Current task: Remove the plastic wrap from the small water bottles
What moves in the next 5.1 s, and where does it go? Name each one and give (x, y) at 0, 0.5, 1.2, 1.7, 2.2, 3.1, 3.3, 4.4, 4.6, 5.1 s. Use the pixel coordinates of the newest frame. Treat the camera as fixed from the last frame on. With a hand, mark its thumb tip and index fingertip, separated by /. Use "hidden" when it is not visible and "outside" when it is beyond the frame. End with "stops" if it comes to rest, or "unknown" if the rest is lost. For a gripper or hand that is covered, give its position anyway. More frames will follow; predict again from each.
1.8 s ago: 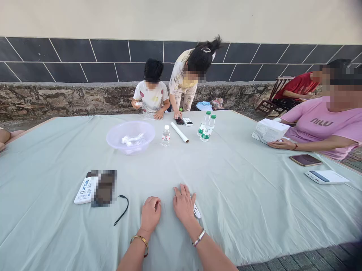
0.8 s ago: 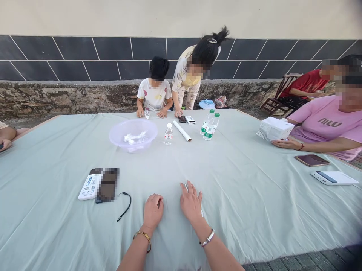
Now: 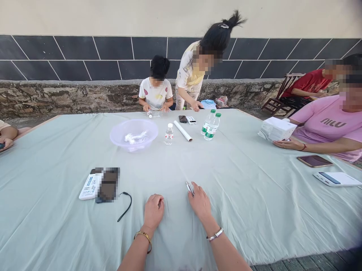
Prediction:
small water bottle with white cap: (154, 114) (154, 114) (154, 114) (154, 114) (154, 114) (154, 114) (154, 114) (154, 114) (154, 114) (140, 150)
clear plastic wrap: hidden hidden hidden hidden hidden (158, 114) (158, 114) (158, 114) (158, 114) (156, 155)
right hand: (192, 191)/(192, 182) (192, 191)/(191, 180) (186, 189)/(186, 176) (184, 192)/(184, 179) (178, 197)/(176, 184) (171, 202)/(168, 190) (171, 202)/(168, 189) (157, 173)/(156, 164) (150, 161)/(153, 153) (160, 169)/(159, 168)

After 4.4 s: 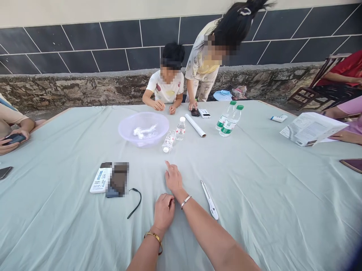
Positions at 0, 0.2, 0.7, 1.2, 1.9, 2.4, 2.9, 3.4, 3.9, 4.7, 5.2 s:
white utility knife: (210, 201) (210, 201) (210, 201) (210, 201) (208, 195) (203, 197) (204, 213) (205, 201) (226, 229) stops
small water bottle with white cap: (169, 142) (169, 142) (171, 154) (172, 191) (173, 205) (176, 205) (170, 206) (173, 206) (176, 206) (184, 204) (185, 201)
clear plastic wrap: (169, 142) (169, 142) (171, 153) (171, 192) (180, 214) (183, 221) (175, 218) (175, 216) (175, 214) (166, 216) (152, 217)
left hand: (170, 200)/(175, 201) (170, 201)/(176, 202) (167, 199)/(171, 198) (176, 197)/(168, 183) (170, 196)/(171, 197) (175, 197)/(164, 191) (166, 194)/(167, 192) unknown
right hand: (168, 171)/(166, 162) (160, 158)/(163, 149) (171, 167)/(170, 165) (179, 188)/(179, 173) (203, 194)/(206, 187) (197, 193)/(187, 185) (199, 209)/(190, 200) (201, 199)/(197, 190) (171, 205)/(177, 188) (178, 206)/(180, 188) (184, 202)/(188, 183)

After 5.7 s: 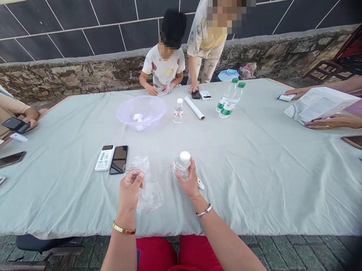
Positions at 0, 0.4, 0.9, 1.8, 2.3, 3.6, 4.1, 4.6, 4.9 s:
clear plastic wrap: (146, 188) (152, 199) (156, 203) (166, 187) (165, 182) (166, 178) (156, 182) (145, 175) (142, 166)
left hand: (140, 172)/(138, 175) (161, 193)/(157, 183) (142, 182)/(137, 179) (149, 200)/(155, 192) (150, 188)/(153, 200) (160, 178)/(156, 171) (153, 172)/(153, 172) (142, 167)/(145, 167) (137, 159)/(140, 157)
right hand: (174, 170)/(188, 156) (161, 218)/(178, 168) (158, 219)/(161, 213) (183, 177)/(184, 183) (180, 175)/(184, 183) (166, 176)/(161, 175) (159, 193)/(154, 180) (172, 193)/(167, 192) (169, 191)/(164, 190)

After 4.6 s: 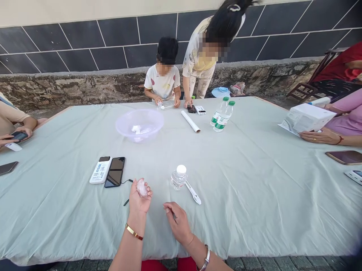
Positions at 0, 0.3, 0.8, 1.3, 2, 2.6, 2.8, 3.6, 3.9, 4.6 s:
small water bottle with white cap: (179, 178) (179, 178) (179, 178) (179, 178) (179, 178) (179, 178) (179, 178) (179, 178) (181, 180) (168, 132)
clear plastic wrap: (142, 188) (138, 179) (142, 179) (140, 183) (142, 184) (146, 156) (145, 142) (143, 130) (143, 130) hidden
left hand: (139, 180)/(142, 180) (135, 171)/(137, 169) (140, 173)/(140, 170) (138, 174)/(141, 176) (139, 174)/(140, 176) (142, 152)/(144, 150) (140, 139)/(143, 137) (140, 134)/(143, 133) (147, 166)/(147, 164) (145, 173)/(147, 173)
right hand: (169, 208)/(163, 207) (166, 206)/(161, 205) (167, 205)/(161, 204) (167, 205)/(161, 205) (167, 206)/(161, 205) (168, 207)/(161, 208) (168, 207)/(160, 209) (169, 208)/(162, 208) (177, 189)/(184, 177) (165, 140)/(171, 135)

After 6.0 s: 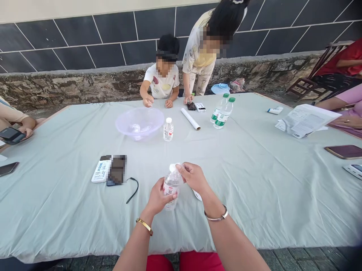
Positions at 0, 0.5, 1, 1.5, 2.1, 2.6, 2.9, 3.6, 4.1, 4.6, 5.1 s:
white utility knife: (197, 194) (197, 194) (181, 173) (189, 205) (193, 194) stops
small water bottle with white cap: (172, 186) (166, 193) (167, 193) (162, 190) (164, 192) (165, 196) (164, 190) (173, 181) (172, 186) (176, 181) (186, 175)
clear plastic wrap: (171, 188) (166, 199) (168, 202) (163, 196) (166, 201) (166, 203) (157, 189) (153, 197) (149, 198) (147, 195) (152, 186)
left hand: (177, 193)/(172, 181) (162, 185)/(167, 185) (164, 180)/(166, 188) (154, 178)/(162, 183) (154, 181)/(166, 184) (154, 179)/(155, 190) (147, 175)/(152, 183) (139, 176)/(141, 183) (128, 179)/(124, 180) (121, 176)/(119, 177) (127, 180)/(127, 182)
right hand: (176, 163)/(184, 175) (167, 177)/(169, 181) (182, 174)/(180, 178) (186, 203)/(184, 209) (163, 184)/(163, 175) (162, 190)/(167, 178) (166, 184)/(166, 178) (169, 190)/(172, 173) (173, 190)/(174, 177) (173, 186)/(184, 167) (179, 181)/(195, 165)

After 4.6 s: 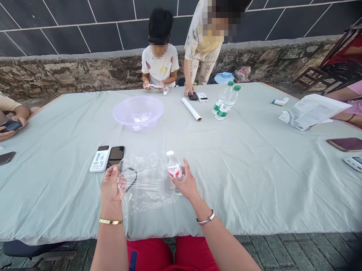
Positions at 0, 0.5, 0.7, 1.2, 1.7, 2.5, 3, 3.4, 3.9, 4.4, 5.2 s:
small water bottle with white cap: (175, 172) (186, 166) stops
clear plastic wrap: (146, 184) (151, 175) (155, 178) (138, 206) (151, 190) (156, 180) (149, 176) (145, 176) (145, 174) (149, 164) (146, 130)
left hand: (120, 166)/(118, 167) (126, 170)/(127, 172) (139, 190)/(137, 181) (132, 197)/(140, 194) (132, 180)/(135, 184) (149, 171)/(150, 173) (146, 169)/(145, 168) (143, 170)/(140, 170) (145, 172)/(142, 169) (146, 163)/(148, 163) (143, 130)/(149, 132)
right hand: (173, 176)/(184, 158) (179, 171)/(195, 156) (183, 171)/(204, 156) (149, 201)/(146, 203) (155, 195)/(157, 190) (161, 176)/(157, 172) (155, 187)/(154, 176) (166, 187)/(161, 180) (167, 186)/(163, 180) (167, 186)/(163, 181) (166, 189)/(162, 184)

